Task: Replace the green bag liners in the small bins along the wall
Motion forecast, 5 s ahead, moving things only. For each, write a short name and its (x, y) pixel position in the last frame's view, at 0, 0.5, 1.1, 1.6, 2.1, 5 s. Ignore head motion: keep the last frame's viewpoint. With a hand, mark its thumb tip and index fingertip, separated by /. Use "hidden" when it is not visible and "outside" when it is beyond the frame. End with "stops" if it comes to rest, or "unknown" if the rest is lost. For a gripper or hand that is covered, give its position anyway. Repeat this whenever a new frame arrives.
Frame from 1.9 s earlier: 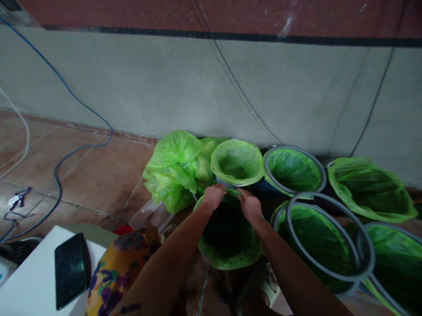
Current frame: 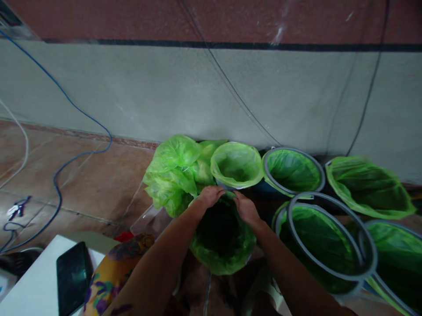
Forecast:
green bag liner in a small round bin: (223, 235) (225, 232) (228, 234) (228, 234) (222, 230) (221, 227)
grey plastic bin rim ring: (332, 235) (332, 235) (332, 235) (332, 235) (332, 235) (221, 225)
left hand: (225, 193)/(224, 194) (222, 203)/(222, 185) (223, 196)/(224, 193) (221, 198)/(222, 196) (221, 198)/(218, 183) unknown
right hand: (235, 197)/(232, 191) (251, 214)/(253, 210) (239, 198)/(236, 193) (242, 200)/(239, 197) (252, 215)/(251, 211) (256, 229)/(256, 228)

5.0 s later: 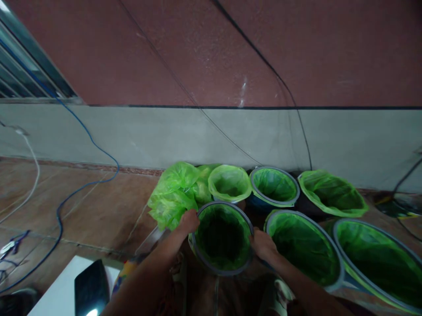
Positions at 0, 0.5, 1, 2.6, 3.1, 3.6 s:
right hand: (252, 236)/(253, 235) (250, 231)/(249, 232) (250, 230)/(249, 233) (244, 224)/(242, 224) (243, 240)/(248, 239) (243, 227)/(243, 228)

